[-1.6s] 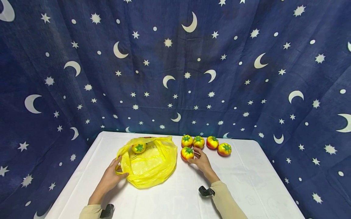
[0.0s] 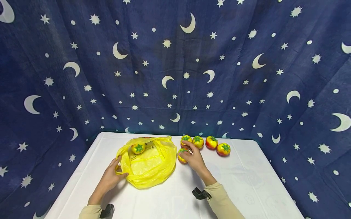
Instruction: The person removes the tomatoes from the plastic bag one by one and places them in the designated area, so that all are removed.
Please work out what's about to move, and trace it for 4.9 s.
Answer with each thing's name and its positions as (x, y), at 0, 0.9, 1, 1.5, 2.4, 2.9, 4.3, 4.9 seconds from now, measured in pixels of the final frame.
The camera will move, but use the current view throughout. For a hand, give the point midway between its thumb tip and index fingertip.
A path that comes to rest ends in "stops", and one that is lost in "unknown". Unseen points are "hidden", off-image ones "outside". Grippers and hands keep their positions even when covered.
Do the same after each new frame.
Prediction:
right hand: (182, 148) (157, 153) (154, 153) (147, 152) (140, 150) stops

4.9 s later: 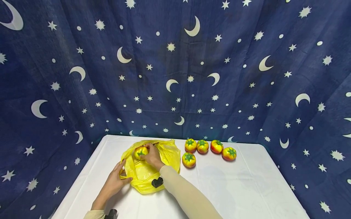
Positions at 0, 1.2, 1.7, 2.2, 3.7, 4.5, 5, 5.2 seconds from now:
yellow-red tomato: (141, 153) (141, 154) (142, 154) (144, 155) (159, 158) (170, 156) (179, 155) (181, 154)
right hand: (143, 152) (142, 153) (143, 152) (146, 153) (162, 156) (173, 154) (182, 152) (185, 151)

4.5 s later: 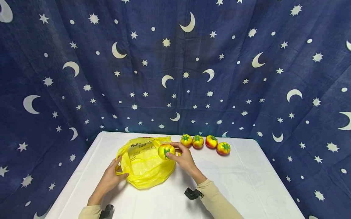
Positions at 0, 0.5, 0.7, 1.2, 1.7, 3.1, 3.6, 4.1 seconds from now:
yellow-red tomato: (166, 151) (175, 150) (177, 149) (184, 148) (190, 149) (200, 152) stops
right hand: (169, 149) (178, 147) (180, 146) (188, 146) (194, 147) (204, 150) stops

